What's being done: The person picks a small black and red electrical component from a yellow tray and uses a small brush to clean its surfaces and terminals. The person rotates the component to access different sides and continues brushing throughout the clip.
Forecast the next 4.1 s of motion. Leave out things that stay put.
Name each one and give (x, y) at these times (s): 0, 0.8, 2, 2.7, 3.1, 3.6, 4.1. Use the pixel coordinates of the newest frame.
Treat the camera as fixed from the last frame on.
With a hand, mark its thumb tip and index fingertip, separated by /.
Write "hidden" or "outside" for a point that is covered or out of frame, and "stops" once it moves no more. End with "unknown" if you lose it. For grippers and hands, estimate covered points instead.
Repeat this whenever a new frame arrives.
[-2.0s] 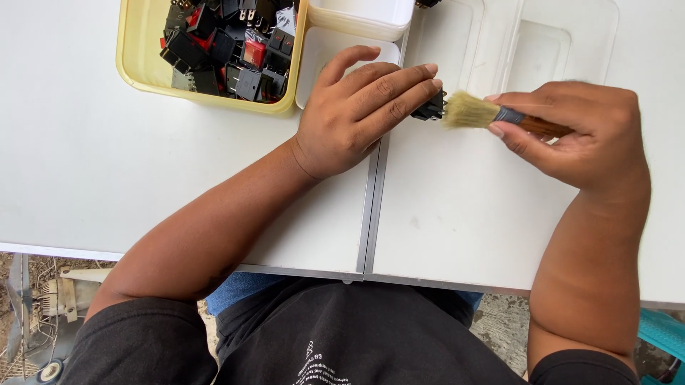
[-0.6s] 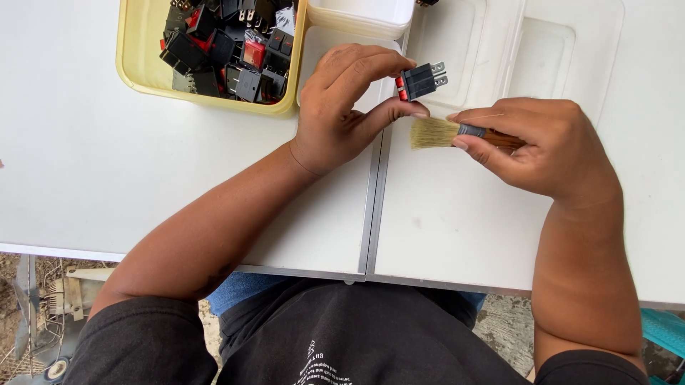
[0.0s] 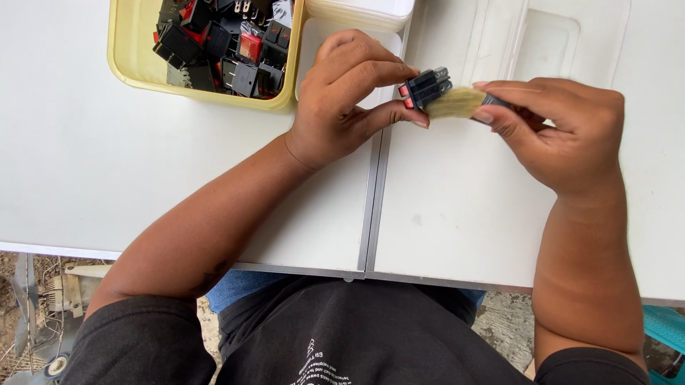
black and red rocker switch: (425, 89) (431, 99) (422, 78) stops
small wooden-handled brush: (492, 105) (500, 100) (474, 119) (473, 120) (501, 105) (492, 105) (504, 99)
left hand: (430, 116)/(409, 77) (431, 114)/(422, 78) (410, 80)/(418, 51) (406, 75)/(418, 51) (398, 64)/(415, 45) (406, 75)/(420, 52) (404, 76)/(418, 50)
right hand: (482, 107)/(491, 89) (486, 102)/(496, 84) (468, 128)/(477, 104) (463, 129)/(475, 102) (483, 114)/(498, 87) (476, 117)/(489, 89) (485, 112)/(502, 83)

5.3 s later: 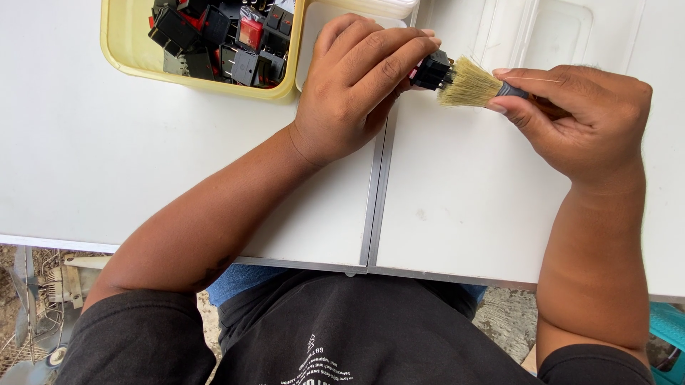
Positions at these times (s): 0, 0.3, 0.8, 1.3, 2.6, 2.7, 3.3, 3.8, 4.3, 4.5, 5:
black and red rocker switch: (431, 71) (432, 73) (431, 72) (433, 74) (434, 73) (438, 88) (436, 81) (438, 82) (436, 74) (438, 73) (431, 70)
small wooden-handled brush: (510, 91) (512, 90) (509, 92) (503, 96) (514, 108) (515, 97) (515, 104) (520, 104) (610, 71) (664, 105) (512, 109)
left hand: (412, 64)/(431, 42) (414, 68)/(430, 42) (414, 66)/(431, 44) (414, 66)/(432, 47) (416, 68)/(436, 48) (415, 72)/(439, 56) (412, 67)/(439, 49) (411, 66)/(440, 51) (416, 67)/(433, 46) (431, 77)/(438, 49) (429, 67)/(445, 34)
right hand: (491, 106)/(506, 76) (492, 101)/(510, 75) (491, 105)/(508, 76) (486, 108)/(501, 79) (496, 119)/(509, 87) (497, 108)/(513, 80) (499, 116)/(516, 83) (503, 113)/(524, 78) (597, 75)/(621, 54) (547, 126)/(599, 96) (464, 99)/(474, 70)

